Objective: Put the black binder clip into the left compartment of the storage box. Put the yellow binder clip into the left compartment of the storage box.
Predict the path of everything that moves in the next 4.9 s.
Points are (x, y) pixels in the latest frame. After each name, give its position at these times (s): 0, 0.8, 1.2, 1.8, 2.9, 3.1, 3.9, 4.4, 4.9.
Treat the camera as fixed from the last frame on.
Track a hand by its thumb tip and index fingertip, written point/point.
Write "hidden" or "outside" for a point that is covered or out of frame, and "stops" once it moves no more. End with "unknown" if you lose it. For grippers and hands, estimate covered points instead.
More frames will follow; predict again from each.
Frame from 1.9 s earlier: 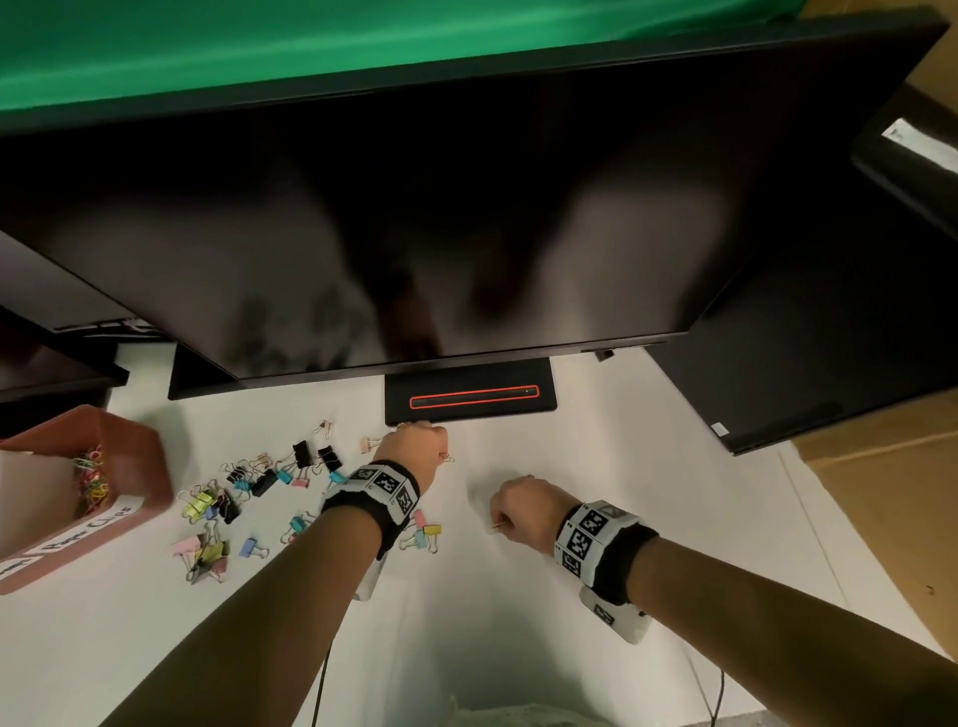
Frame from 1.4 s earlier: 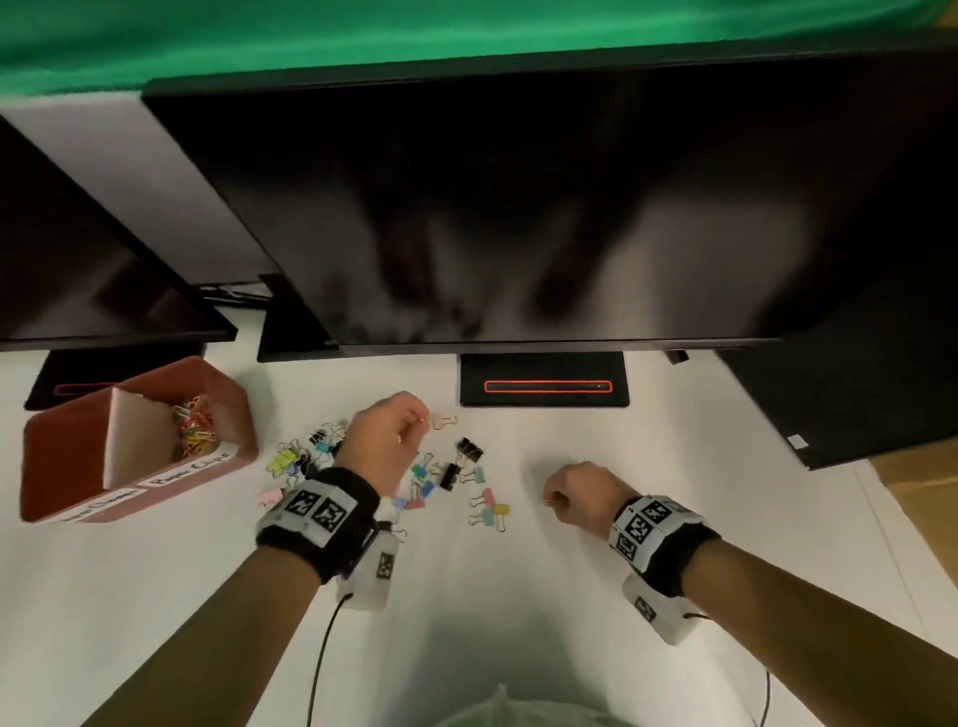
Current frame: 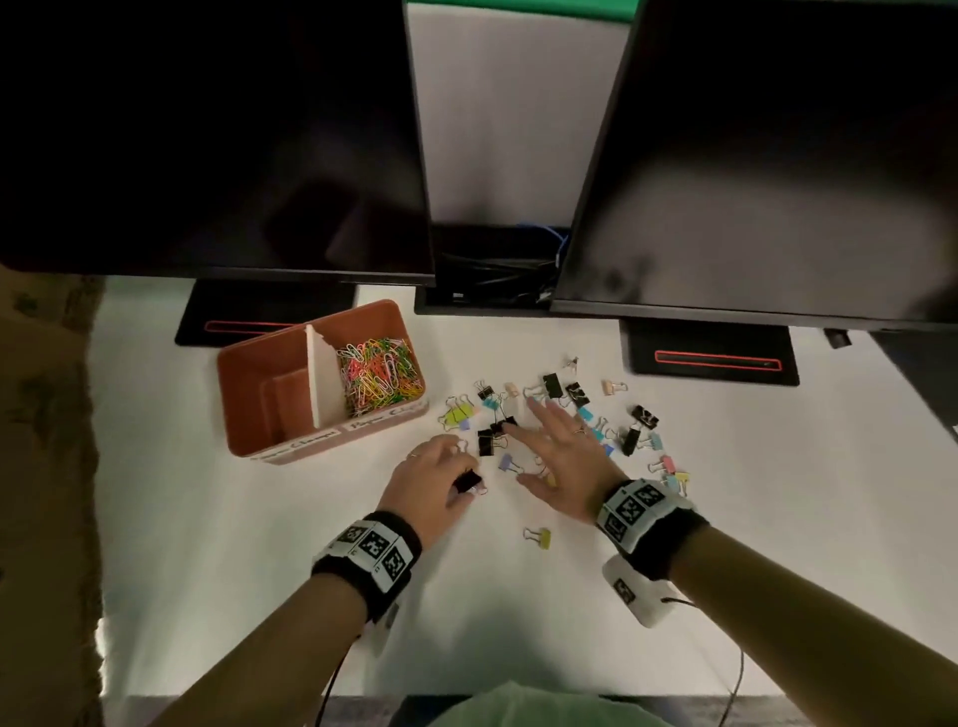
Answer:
black binder clip: (467, 481) (456, 479) (429, 459) (447, 460) (425, 481) (417, 469) (333, 445) (277, 428) (277, 428)
black binder clip: (485, 442) (485, 442) (485, 442) (496, 464) (504, 455) (492, 455) (271, 390) stops
yellow binder clip: (458, 412) (458, 412) (458, 412) (458, 412) (458, 412) (458, 412) (458, 412) (458, 412) (469, 443)
left hand: (475, 493)/(477, 463) (472, 489)/(471, 463) (441, 468)/(439, 455) (451, 481)/(460, 454) (433, 495)/(442, 476) (425, 489)/(437, 463) (359, 433)/(353, 402) (500, 440)/(477, 401) (470, 448)/(468, 439)
right hand: (519, 475)/(506, 421) (609, 483)/(606, 434) (621, 448)/(616, 429) (501, 479)/(489, 456) (510, 462)/(499, 456) (497, 468)/(483, 463) (417, 389)/(411, 366) (510, 416)/(472, 384) (505, 424)/(489, 418)

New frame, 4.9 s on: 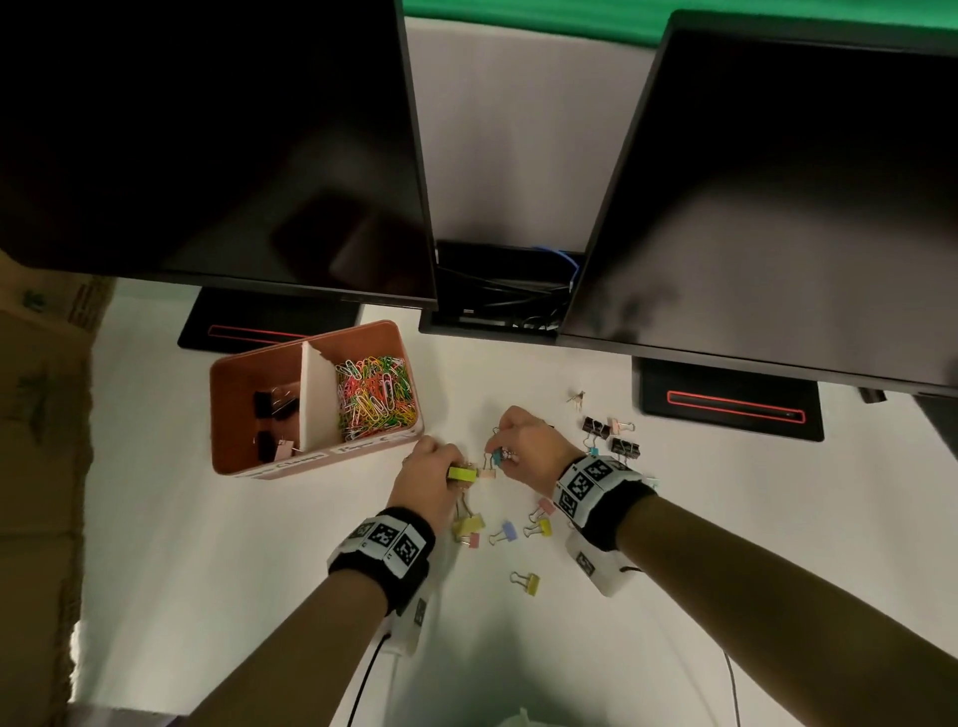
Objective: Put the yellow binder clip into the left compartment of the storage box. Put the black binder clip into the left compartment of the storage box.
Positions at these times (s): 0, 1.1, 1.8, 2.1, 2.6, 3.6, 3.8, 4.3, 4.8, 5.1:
yellow binder clip: (463, 474) (266, 425) (280, 434) stops
yellow binder clip: (469, 525) (469, 525) (467, 533) (454, 525) (463, 534) (317, 484) (207, 436) hidden hidden hidden
small pale binder clip: hidden hidden hidden (477, 489) (484, 491) (421, 468) (272, 407) hidden hidden hidden
left hand: (463, 480)/(463, 469) (231, 432)/(211, 399) (469, 548)/(470, 530) (455, 534)/(464, 518) (467, 540)/(475, 528) (361, 485)/(346, 499) (248, 424)/(236, 432) (368, 449)/(371, 427) (507, 545)/(523, 525) (508, 535)/(510, 527)
right hand: (502, 458)/(486, 448) (258, 410)/(237, 381) (489, 487)/(454, 474) (489, 482)/(471, 477) (492, 490)/(482, 485) (429, 474)/(417, 468) (284, 412)/(274, 401) (437, 434)/(427, 415) (570, 497)/(555, 447) (573, 489)/(556, 461)

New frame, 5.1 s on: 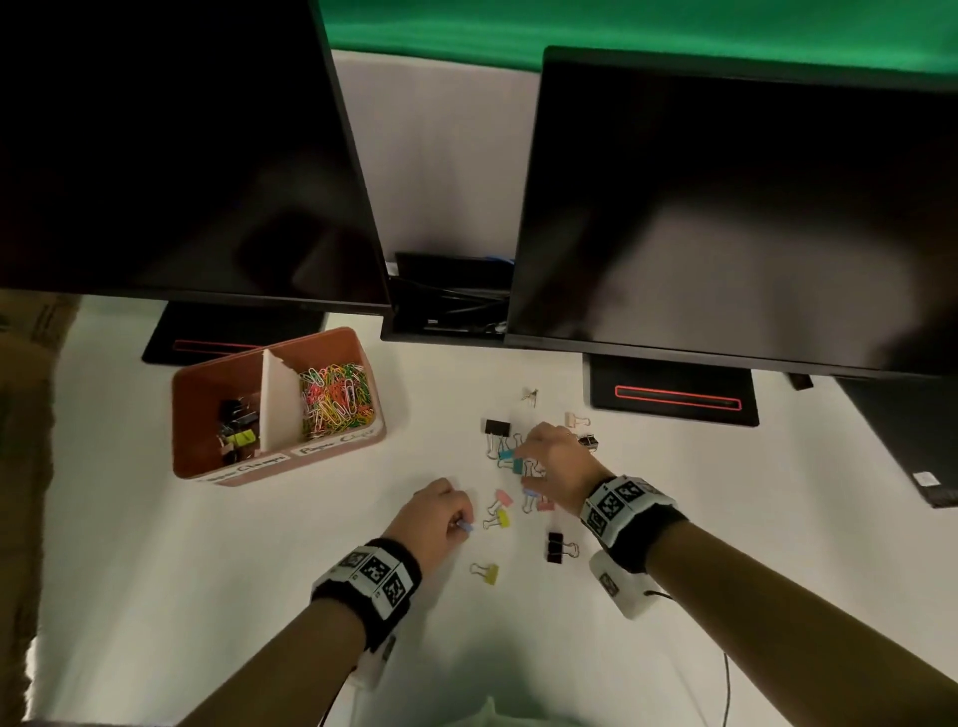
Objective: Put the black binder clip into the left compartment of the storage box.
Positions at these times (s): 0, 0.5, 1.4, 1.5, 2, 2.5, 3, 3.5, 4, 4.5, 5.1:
black binder clip: (497, 429) (499, 429) (452, 465) (452, 464) (243, 416) (230, 428) hidden hidden hidden hidden hidden
black binder clip: hidden (538, 460) (525, 466) (528, 466) (361, 415) hidden hidden hidden hidden hidden hidden
black binder clip: hidden hidden (593, 450) (593, 450) (593, 450) (593, 450) (589, 477) (566, 483) (562, 480) (559, 472) (252, 396)
bunch of colored binder clips: hidden hidden hidden hidden hidden hidden (496, 496) (496, 501) (468, 492) (455, 490) (204, 409)
left hand: (467, 528)/(469, 521) (489, 463)/(505, 409) (462, 483)/(460, 462) (461, 486)/(460, 462) (279, 440)/(262, 407) (189, 404)/(205, 389) (507, 518)/(519, 459) (497, 526)/(511, 490) (476, 514)/(475, 484) (461, 496)/(461, 490) (206, 401)/(201, 405)
right hand: (527, 481)/(512, 455) (526, 495)/(518, 441) (520, 472)/(509, 468) (522, 468)/(509, 467) (353, 422)/(337, 422) (267, 406)/(260, 381) (564, 506)/(575, 438) (555, 506)/(554, 477) (550, 499)/(549, 480) (545, 480)/(540, 470) (232, 417)/(225, 402)

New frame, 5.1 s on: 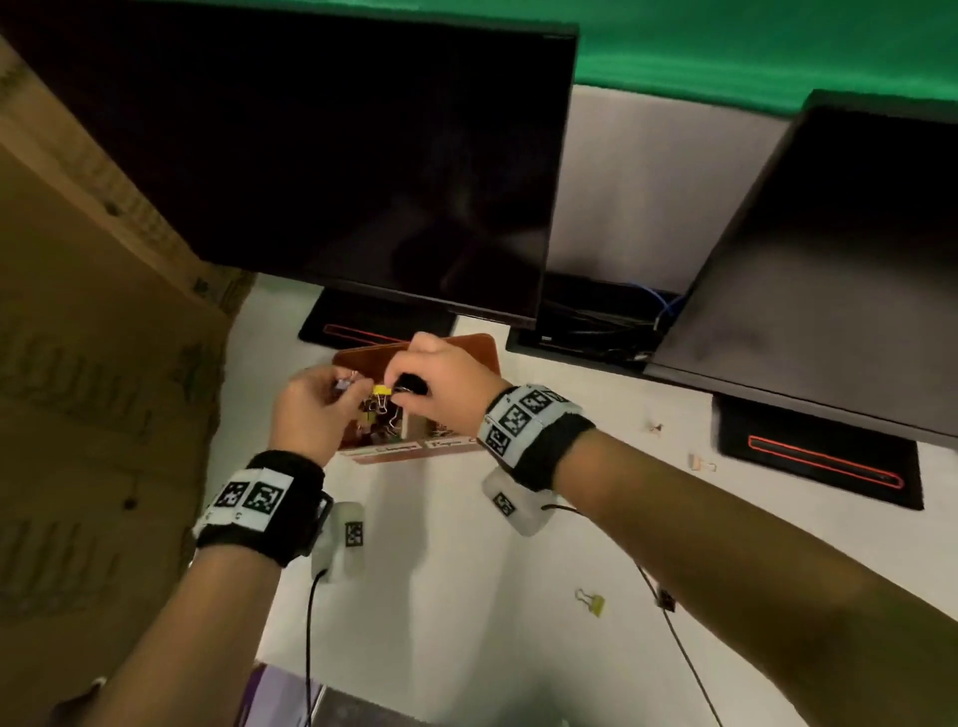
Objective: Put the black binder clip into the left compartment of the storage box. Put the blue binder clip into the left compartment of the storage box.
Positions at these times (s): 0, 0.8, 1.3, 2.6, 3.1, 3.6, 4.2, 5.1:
blue binder clip: (670, 551) (670, 551) (670, 551) (670, 551) (675, 541) (683, 541) (653, 525) (366, 397)
bunch of pastel binder clips: hidden hidden hidden (695, 535) (700, 530) (712, 557) (712, 553) (398, 374)
left hand: (369, 383)/(368, 386) (576, 506)/(592, 468) (573, 527)/(577, 515) (647, 535)/(669, 494) (646, 532)/(649, 512) (668, 555)/(690, 525) (640, 527)/(639, 517) (378, 406)/(362, 382)
right hand: (397, 401)/(391, 387) (654, 450)/(632, 423) (703, 458)/(694, 456) (685, 554)/(680, 527) (699, 546)/(686, 526) (712, 571)/(695, 543) (712, 565)/(697, 538) (385, 389)/(376, 362)

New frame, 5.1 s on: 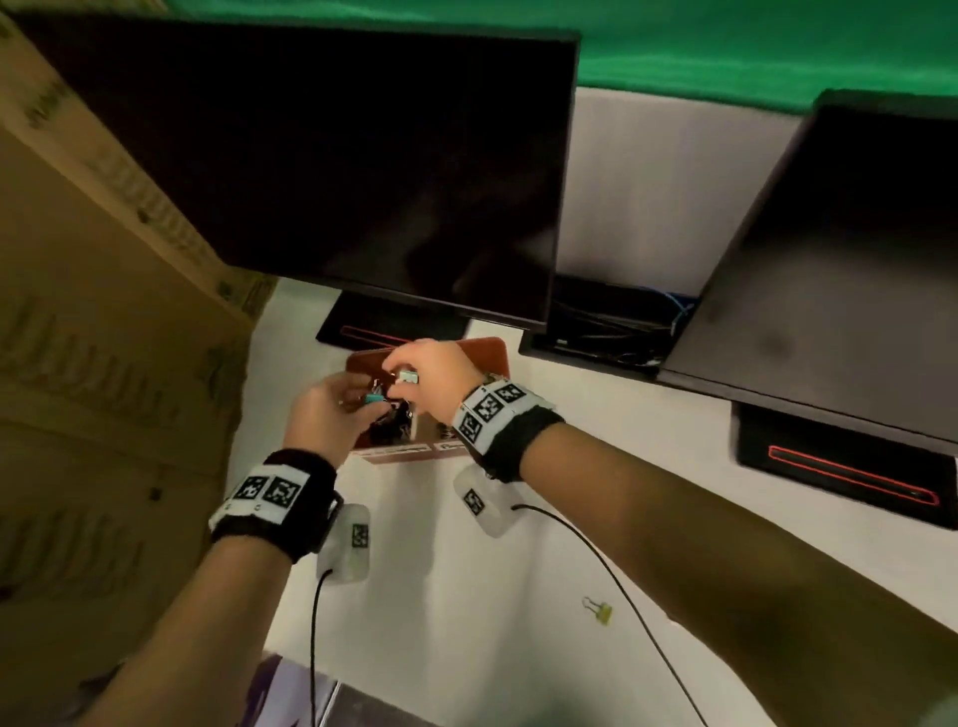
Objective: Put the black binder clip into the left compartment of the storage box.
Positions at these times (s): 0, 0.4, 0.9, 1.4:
small yellow binder clip: (602, 612) (602, 612) (588, 604) (674, 624)
light blue binder clip: hidden hidden (768, 609) (737, 611)
left hand: (388, 407)/(373, 384) (482, 467)/(486, 439) (601, 627)/(608, 609) (677, 633)/(713, 589)
right hand: (394, 391)/(386, 364) (498, 432)/(495, 418) (773, 639)/(749, 589) (751, 627)/(739, 606)

